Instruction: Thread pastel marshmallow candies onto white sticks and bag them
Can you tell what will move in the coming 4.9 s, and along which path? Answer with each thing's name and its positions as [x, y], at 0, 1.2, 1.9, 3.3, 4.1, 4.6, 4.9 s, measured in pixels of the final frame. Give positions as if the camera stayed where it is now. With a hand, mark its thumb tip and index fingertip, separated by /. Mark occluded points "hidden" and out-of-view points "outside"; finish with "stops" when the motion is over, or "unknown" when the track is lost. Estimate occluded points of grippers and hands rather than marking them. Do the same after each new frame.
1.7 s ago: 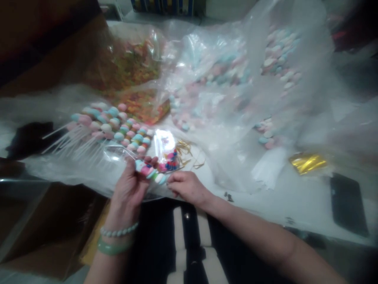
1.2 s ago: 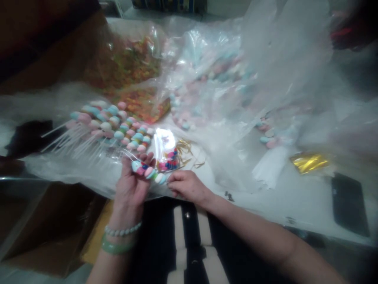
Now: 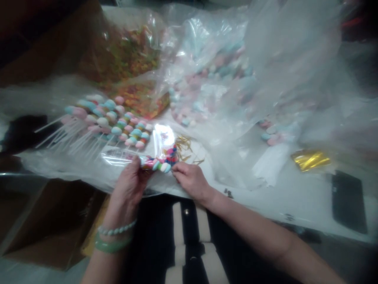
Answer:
clear printed candy bag: [129, 161] [139, 153] [136, 153] [135, 161] [134, 158] [136, 158] [141, 156]
left hand: [138, 155]/[145, 156] [142, 148]/[149, 151] [141, 150]/[146, 148] [147, 153]/[145, 153] [141, 149]/[144, 152] [141, 150]/[149, 153] [137, 148]/[145, 147]

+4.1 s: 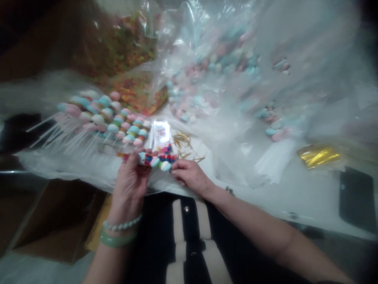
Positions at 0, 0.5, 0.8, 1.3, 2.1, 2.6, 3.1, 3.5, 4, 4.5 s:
clear printed candy bag: [131, 157] [134, 157] [139, 154] [140, 155] [144, 150] [146, 147] [144, 145] [140, 149] [146, 147] [141, 143]
left hand: [138, 148]/[141, 151] [139, 148]/[147, 151] [134, 146]/[143, 146] [138, 149]/[152, 152] [145, 147]/[154, 151] [150, 147]/[155, 147] [153, 149]/[152, 149] [137, 139]/[143, 141] [145, 145]/[151, 143] [161, 158]/[155, 146]
right hand: [172, 173]/[173, 174] [172, 174]/[171, 177] [177, 173]/[172, 177] [175, 174]/[172, 179] [167, 179]/[167, 181] [170, 173]/[172, 172] [172, 174]/[174, 174] [171, 174]/[172, 175] [174, 175]/[174, 173] [168, 177]/[170, 177]

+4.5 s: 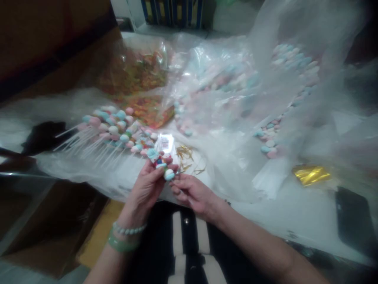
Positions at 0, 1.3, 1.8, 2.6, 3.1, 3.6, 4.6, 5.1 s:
pastel marshmallow skewer: [164, 169] [174, 179] [180, 179] [178, 179] [182, 179] [178, 178] [159, 166] [160, 166]
clear printed candy bag: [151, 152] [173, 158] [181, 155] [181, 156] [185, 160] [182, 156] [145, 154] [142, 154]
left hand: [167, 166]/[162, 155] [179, 179]/[172, 169] [183, 180]/[183, 174] [181, 178]/[176, 174] [186, 180]/[181, 172] [182, 177]/[179, 169] [140, 162]/[154, 151] [147, 141]/[148, 144]
right hand: [171, 184]/[173, 185] [182, 173]/[177, 176] [179, 160]/[177, 157] [184, 159]/[187, 152] [189, 151]/[184, 154] [182, 155]/[180, 163] [174, 179]/[174, 184] [175, 180]/[172, 181]

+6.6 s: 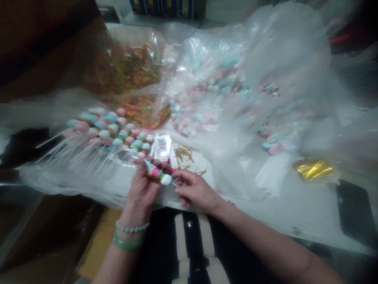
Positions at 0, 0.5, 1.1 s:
left hand: [143, 154]/[151, 161] [146, 156]/[156, 162] [149, 158]/[160, 163]
right hand: [175, 192]/[173, 185] [173, 184]/[173, 190] [174, 182]/[172, 188]

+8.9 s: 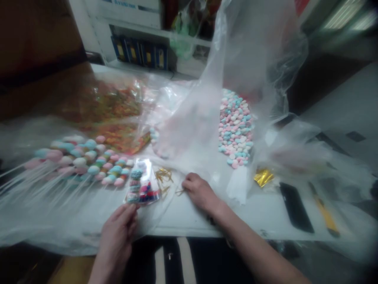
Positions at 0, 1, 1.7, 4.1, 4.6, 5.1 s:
pastel marshmallow skewer: [134, 189] [146, 191] [154, 186] hidden hidden hidden
clear printed candy bag: [135, 182] [147, 183] [155, 180] hidden hidden hidden
gold twist tie: [180, 192] [168, 189] [146, 204] hidden hidden hidden
left hand: [139, 203]/[137, 208] [148, 203]/[147, 207] [156, 204]/[154, 208] outside unknown
right hand: [189, 186]/[184, 191] [173, 191]/[169, 192] [158, 204]/[145, 204] unknown

